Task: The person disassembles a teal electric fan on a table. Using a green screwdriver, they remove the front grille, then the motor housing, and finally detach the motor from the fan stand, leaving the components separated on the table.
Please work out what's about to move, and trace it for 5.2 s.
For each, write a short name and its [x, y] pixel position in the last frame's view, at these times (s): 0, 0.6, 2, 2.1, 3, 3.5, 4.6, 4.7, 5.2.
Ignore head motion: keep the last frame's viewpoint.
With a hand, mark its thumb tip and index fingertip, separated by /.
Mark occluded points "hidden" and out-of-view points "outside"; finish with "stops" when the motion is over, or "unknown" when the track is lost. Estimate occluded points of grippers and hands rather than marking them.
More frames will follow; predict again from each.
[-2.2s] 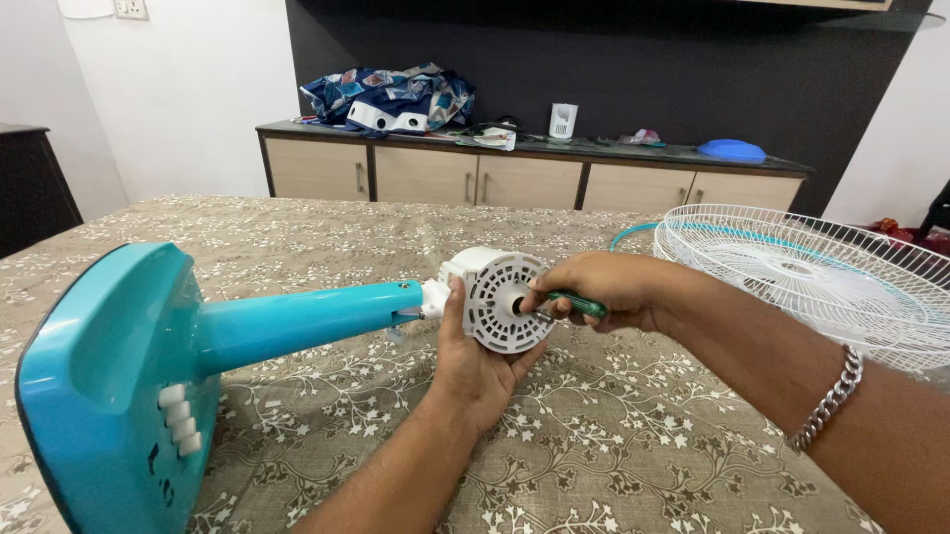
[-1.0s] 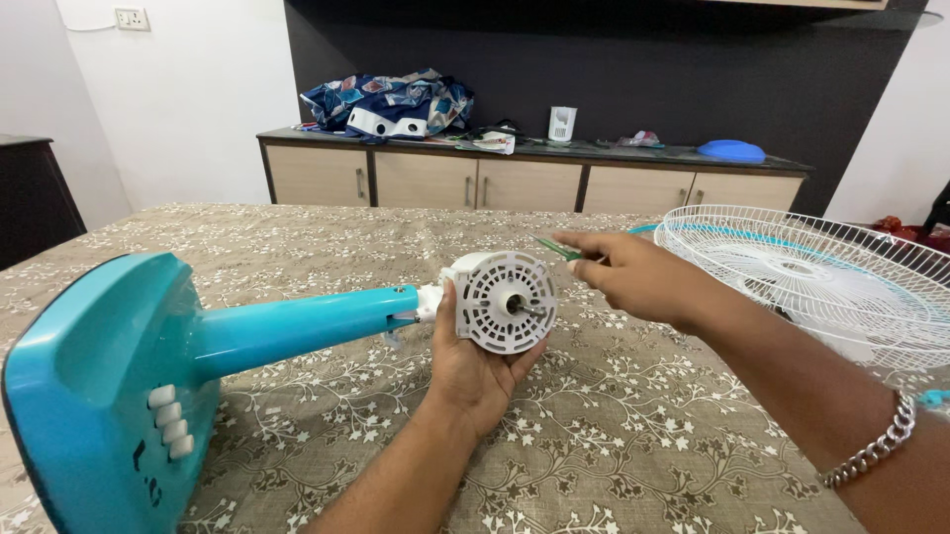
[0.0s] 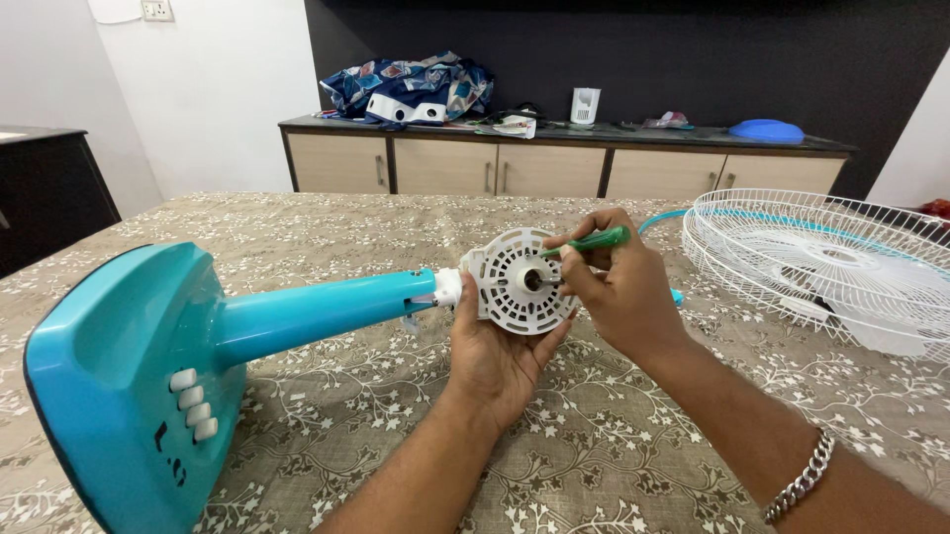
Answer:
green screwdriver: [582, 243] [566, 234] [548, 239] [555, 229] [547, 230] [551, 227] [556, 231] [556, 233] [552, 250]
left hand: [459, 274]/[529, 266] [457, 276]/[527, 265] [461, 272]/[527, 263] [460, 273]/[524, 262] [453, 273]/[522, 262] [453, 273]/[526, 270] [437, 278]/[529, 277] stops
right hand: [565, 250]/[578, 241] [547, 257]/[554, 243] [548, 243]/[537, 213] [556, 243]/[547, 198] [560, 236]/[544, 192] [552, 241]/[548, 195] [553, 239]/[565, 215] [552, 246]/[560, 224] [554, 267]/[555, 233]

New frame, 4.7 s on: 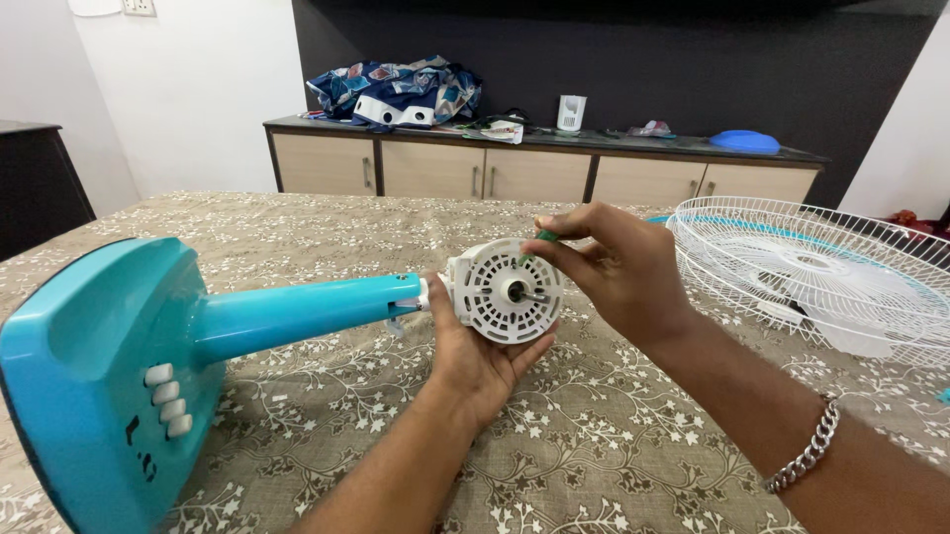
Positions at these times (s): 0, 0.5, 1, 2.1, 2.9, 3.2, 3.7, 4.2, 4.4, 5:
green screwdriver: [543, 239] [540, 256] [540, 257] [540, 260] [546, 252] [539, 261] [543, 255] [547, 253] [553, 250] [549, 238]
right hand: [540, 251]/[547, 230] [541, 272]/[543, 239] [551, 266]/[542, 241] [536, 278]/[527, 244] [540, 273]/[525, 221] [539, 277]/[526, 241] [537, 273]/[523, 224] [553, 256]/[528, 222] [542, 268]/[528, 234] [547, 246]/[526, 203]

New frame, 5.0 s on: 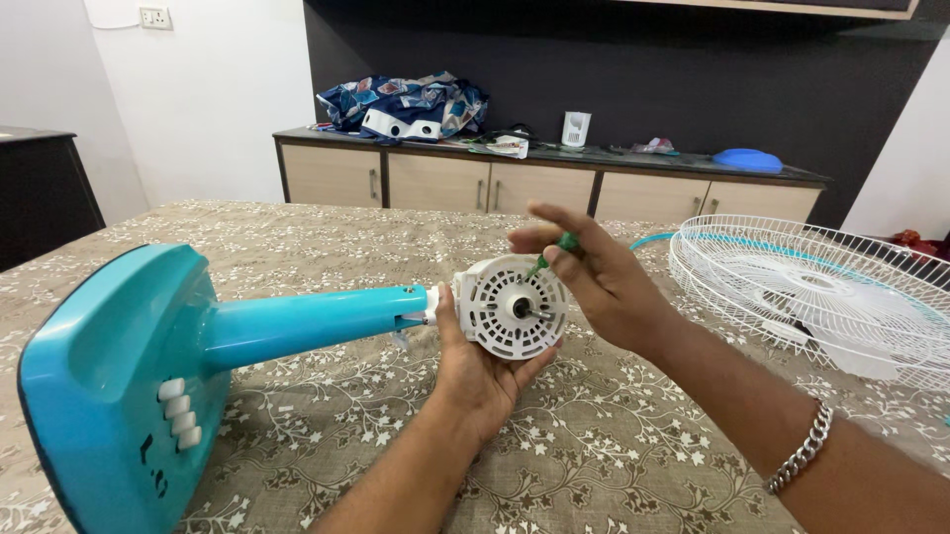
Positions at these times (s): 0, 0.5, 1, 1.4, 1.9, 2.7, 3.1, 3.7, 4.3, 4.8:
green screwdriver: [555, 252] [583, 275] [597, 267] [610, 253] [567, 275] [573, 252] [560, 226] [532, 213] [542, 214] [556, 196]
left hand: [434, 292]/[521, 292] [444, 286]/[524, 291] [454, 289]/[520, 288] [453, 289]/[512, 285] [449, 285]/[508, 277] [449, 287]/[505, 281] [453, 287]/[511, 286] stops
right hand: [554, 260]/[534, 217] [550, 270]/[544, 259] [564, 269]/[558, 250] [596, 234]/[593, 258] [547, 276]/[540, 269] [546, 255]/[543, 256] [539, 226]/[542, 232] [514, 197]/[522, 232] [525, 208]/[529, 230] [543, 189]/[538, 216]

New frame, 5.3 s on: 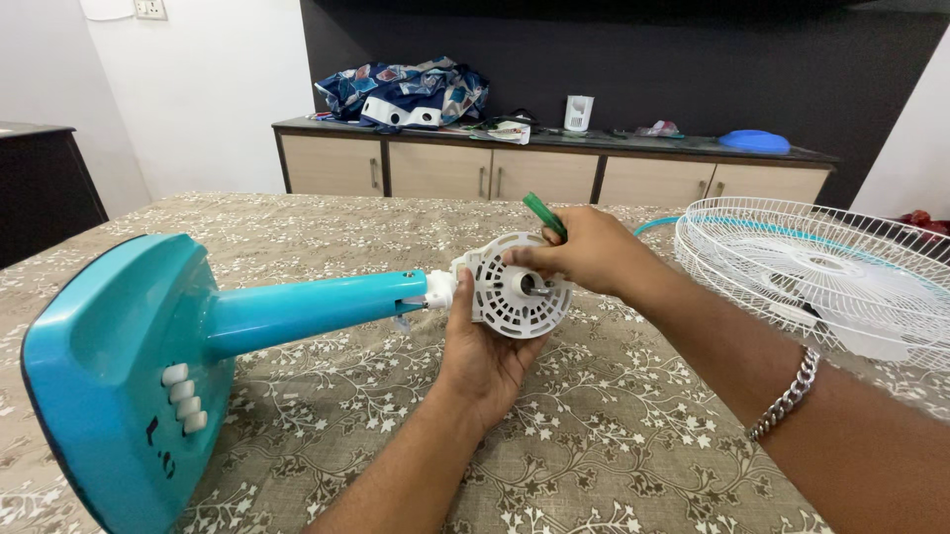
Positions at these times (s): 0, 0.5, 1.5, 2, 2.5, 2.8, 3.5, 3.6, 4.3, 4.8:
green screwdriver: [549, 220] [550, 220] [599, 225] [623, 365] [642, 346] [709, 313] [644, 277] [639, 252] [577, 242] [565, 233]
round white slotted motor cover: [521, 286] [520, 284] [523, 288] [522, 292] [524, 290] [525, 289] [519, 284] [519, 284] [530, 306] [527, 309]
left hand: [458, 272]/[520, 272] [460, 271]/[522, 271] [459, 277]/[516, 276] [458, 278]/[516, 278] [459, 275]/[519, 275] [462, 277]/[519, 285] [474, 279]/[517, 279] [450, 275]/[513, 274] [447, 281]/[527, 290] [447, 283]/[524, 292]
right hand: [510, 262]/[557, 263] [519, 264]/[554, 263] [568, 243]/[576, 268] [599, 410]/[604, 389] [632, 368]/[644, 363] [696, 332]/[711, 340] [645, 236]/[632, 264] [653, 212]/[626, 238] [588, 204]/[582, 188] [579, 198]/[579, 199]

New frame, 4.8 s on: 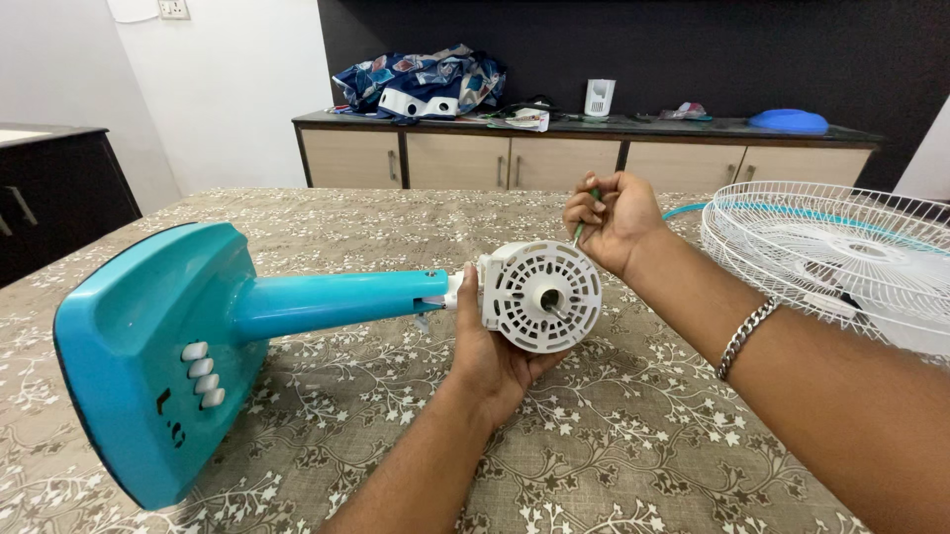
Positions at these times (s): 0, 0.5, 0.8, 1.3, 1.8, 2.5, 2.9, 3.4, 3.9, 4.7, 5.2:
green screwdriver: [583, 220] [578, 236] [554, 172] [591, 240] [606, 200] [615, 197] [604, 251] [613, 270] [621, 276] [724, 251] [823, 316]
round white slotted motor cover: [545, 298] [542, 303] [537, 303] [535, 295] [522, 295] [517, 293] [537, 297] [550, 298] [550, 301] [659, 221] [782, 318]
left hand: [463, 273]/[542, 281] [467, 272]/[544, 278] [465, 268]/[540, 269] [457, 275]/[530, 264] [473, 267]/[539, 264] [474, 265]/[534, 265] [479, 271]/[541, 265] [482, 278]/[548, 272] [478, 280]/[534, 264] [483, 281]/[548, 272] [482, 285]/[543, 276]
right hand: [597, 183]/[598, 184] [568, 200]/[584, 206] [554, 122]/[551, 172] [611, 153]/[607, 209] [636, 126]/[628, 164] [607, 113]/[604, 153] [558, 271]/[574, 261] [570, 270]/[575, 286] [581, 259]/[573, 277] [706, 208]/[689, 228] [782, 340]/[788, 330]

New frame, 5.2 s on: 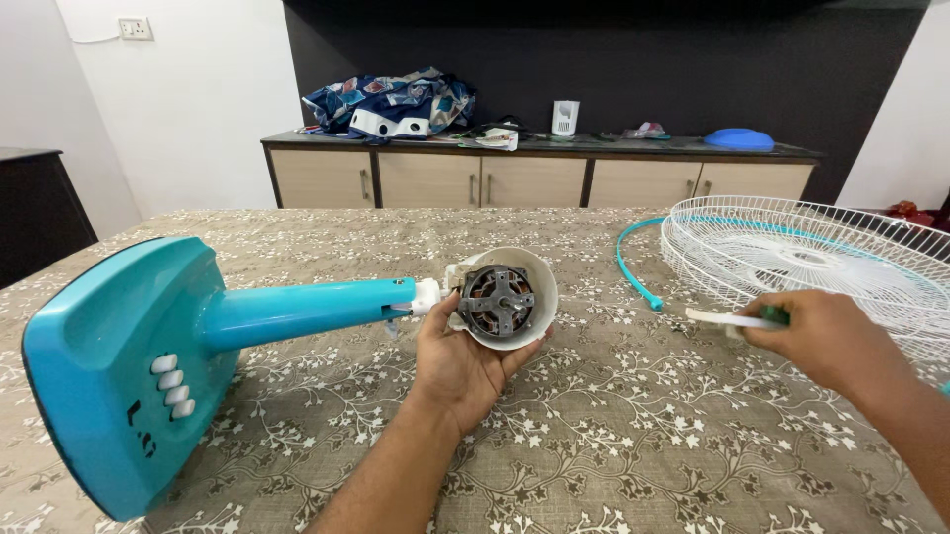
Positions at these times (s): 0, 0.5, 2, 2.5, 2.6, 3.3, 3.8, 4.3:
teal table fan body with white motor: [287, 310] [286, 309] [340, 274] stops
green screwdriver: [775, 316] [770, 353] [590, 361] [621, 278] [656, 290] [841, 291] [877, 249] [717, 298]
round white slotted motor cover: [732, 319] [735, 343] [743, 348] [743, 348] [743, 348] [758, 317] [809, 260] [803, 274]
left hand: [454, 297]/[514, 287] [455, 294]/[516, 290] [421, 294]/[475, 281] [410, 283]/[459, 272] [415, 286]/[460, 277] [409, 283]/[472, 274] [437, 287]/[478, 291] [453, 289]/[471, 296]
right hand: [740, 341]/[745, 331] [723, 386]/[746, 363] [549, 263]/[540, 281] [568, 293]/[590, 287] [614, 327]/[641, 310] [792, 319]/[796, 308] [837, 282]/[852, 271] [703, 306]/[692, 268]

